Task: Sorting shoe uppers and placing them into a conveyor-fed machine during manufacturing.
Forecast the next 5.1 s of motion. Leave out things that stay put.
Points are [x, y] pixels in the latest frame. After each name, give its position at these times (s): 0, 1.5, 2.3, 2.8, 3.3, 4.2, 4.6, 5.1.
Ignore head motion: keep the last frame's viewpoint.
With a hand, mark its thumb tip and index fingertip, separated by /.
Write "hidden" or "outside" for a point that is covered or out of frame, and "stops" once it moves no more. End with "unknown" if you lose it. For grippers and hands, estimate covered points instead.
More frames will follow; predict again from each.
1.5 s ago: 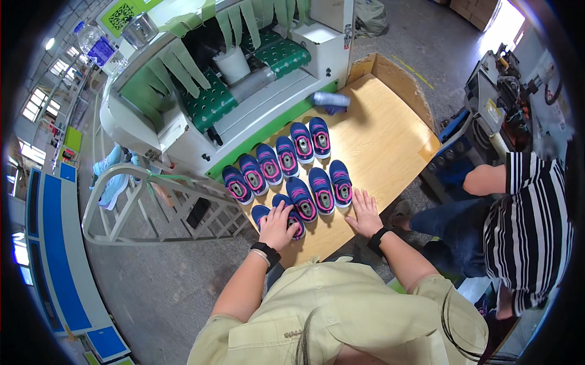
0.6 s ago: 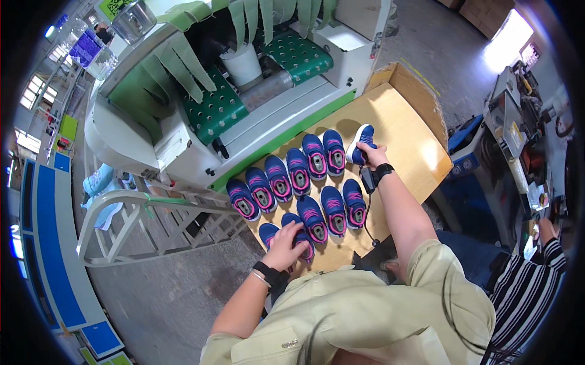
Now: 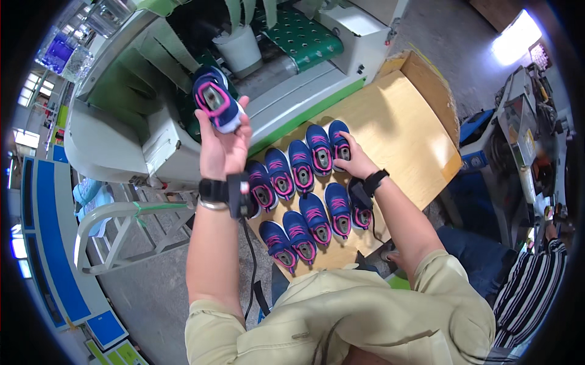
navy and pink sneaker: [216, 99] [184, 79] [184, 79] [184, 79] hidden hidden hidden hidden
navy and pink sneaker: [341, 143] [277, 24] [277, 24] [277, 24] [277, 24] hidden hidden hidden
navy and pink sneaker: hidden [428, 173] [332, 128] [319, 219] [192, 105] [186, 81] stops
navy and pink sneaker: [361, 208] [361, 208] [361, 208] [361, 208] [359, 198] [274, 24] stops
navy and pink sneaker: hidden hidden hidden hidden hidden [390, 104] [390, 104] [374, 129]
left hand: [194, 111]/[231, 96] [311, 236]/[302, 209] [313, 242]/[304, 215] [283, 195]/[328, 206] [176, 114]/[215, 105] [309, 241]/[301, 211] [312, 239]/[304, 210] [317, 235]/[310, 208]
right hand: [336, 160]/[341, 133] [345, 202]/[345, 199] [334, 151]/[348, 133] [356, 196]/[334, 177] [356, 210]/[371, 188] [321, 194]/[316, 180] [373, 132]/[377, 116] [368, 122]/[390, 111]

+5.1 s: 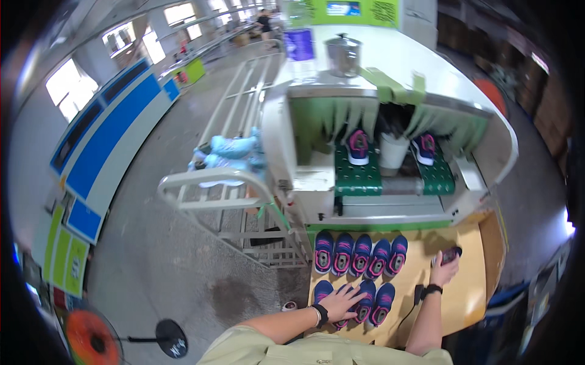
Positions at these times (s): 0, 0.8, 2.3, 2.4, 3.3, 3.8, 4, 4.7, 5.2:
navy and pink sneaker: [448, 257] [452, 263] [407, 307] stops
navy and pink sneaker: hidden hidden [480, 308] [480, 308] [471, 250] [438, 288] [437, 282] [414, 258] [414, 258]
right hand: [440, 254]/[459, 253] [445, 253]/[458, 243] [394, 308]/[399, 301] [392, 307]/[398, 300] [461, 263]/[470, 266] [436, 289]/[445, 281] [423, 285]/[441, 276] [387, 306]/[402, 295] [390, 308]/[401, 299]

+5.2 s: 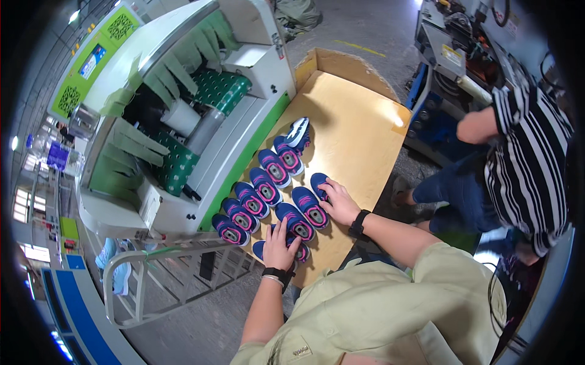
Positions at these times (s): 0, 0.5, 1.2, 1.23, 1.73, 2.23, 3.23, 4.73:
navy and pink sneaker: [288, 155] [288, 155] [285, 150] [284, 150] [195, 71] [192, 84] [192, 84] hidden
navy and pink sneaker: [298, 134] [298, 132] [167, 162] [165, 161] [149, 149] [149, 149] [149, 149] hidden
navy and pink sneaker: hidden hidden hidden hidden hidden hidden [307, 105] [192, 161]
left hand: [300, 239]/[285, 218] [303, 240]/[288, 220] [165, 180]/[188, 166] [161, 181]/[183, 167] [288, 211]/[277, 198] [312, 245]/[309, 219] [309, 244]/[308, 219] [183, 174]/[210, 154]
right hand: [322, 202]/[321, 187] [293, 131]/[314, 122] [290, 165]/[287, 142] [290, 166]/[286, 142] [222, 90]/[211, 69] [320, 200]/[314, 181] [314, 185]/[314, 180] [334, 211]/[327, 189]

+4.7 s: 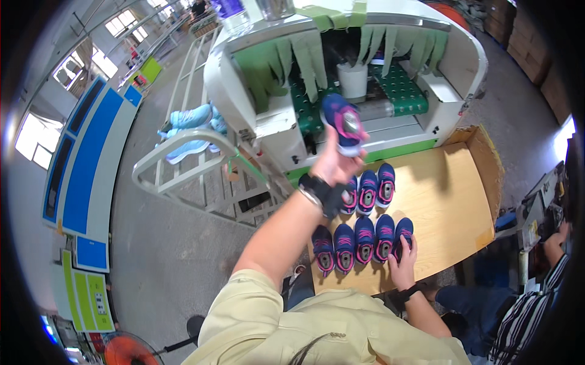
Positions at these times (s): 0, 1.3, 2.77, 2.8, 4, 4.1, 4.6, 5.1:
navy and pink sneaker: [403, 239] [393, 74] [393, 74] [393, 74] hidden hidden hidden hidden
navy and pink sneaker: [343, 123] [316, 85] [316, 85] [316, 85] hidden hidden hidden hidden
navy and pink sneaker: hidden [426, 185] [404, 240] stops
navy and pink sneaker: hidden hidden hidden hidden [471, 187] [471, 187] [411, 154] [413, 162]
left hand: [326, 125]/[360, 132] [355, 273]/[366, 242] [350, 267]/[361, 235] [350, 267]/[360, 235] [350, 268]/[361, 236] [350, 269]/[361, 238] [351, 276]/[360, 244] [372, 217]/[365, 191]
right hand: [391, 257]/[404, 237] [430, 204]/[438, 188] [389, 253]/[411, 234] [388, 253]/[411, 234] [389, 253]/[409, 237] [398, 245]/[408, 237] [413, 164]/[414, 178] [405, 189]/[415, 180]

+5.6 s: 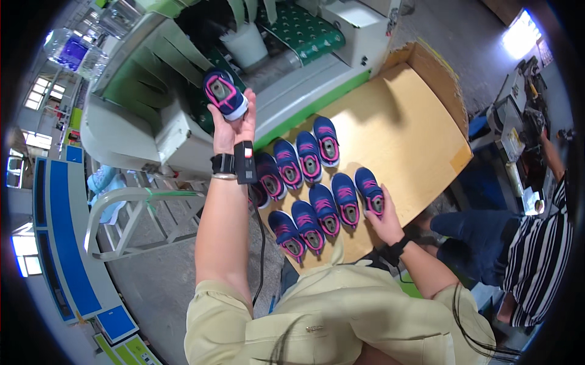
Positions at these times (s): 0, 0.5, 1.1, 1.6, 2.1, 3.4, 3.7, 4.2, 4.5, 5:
navy and pink sneaker: [369, 192] [324, 12] [299, 15] [299, 15] [299, 15] hidden hidden hidden hidden hidden
navy and pink sneaker: [224, 93] [216, 69] [216, 69] [216, 69] [216, 69] hidden hidden hidden hidden hidden
navy and pink sneaker: hidden hidden [386, 91] [402, 111] [368, 182] [372, 202] stops
left hand: [206, 103]/[235, 90] [284, 142]/[297, 136] [326, 243]/[324, 209] [330, 239]/[332, 206] [331, 232]/[335, 200] [328, 217]/[330, 194] [325, 212]/[327, 185] [323, 210]/[321, 182] [326, 221]/[323, 191] [326, 223]/[322, 196]
right hand: [367, 213]/[383, 185] [328, 39]/[340, 8] [363, 119]/[369, 95] [388, 108]/[406, 101] [372, 196]/[373, 178] [356, 310]/[359, 309] [360, 299]/[360, 300] stops

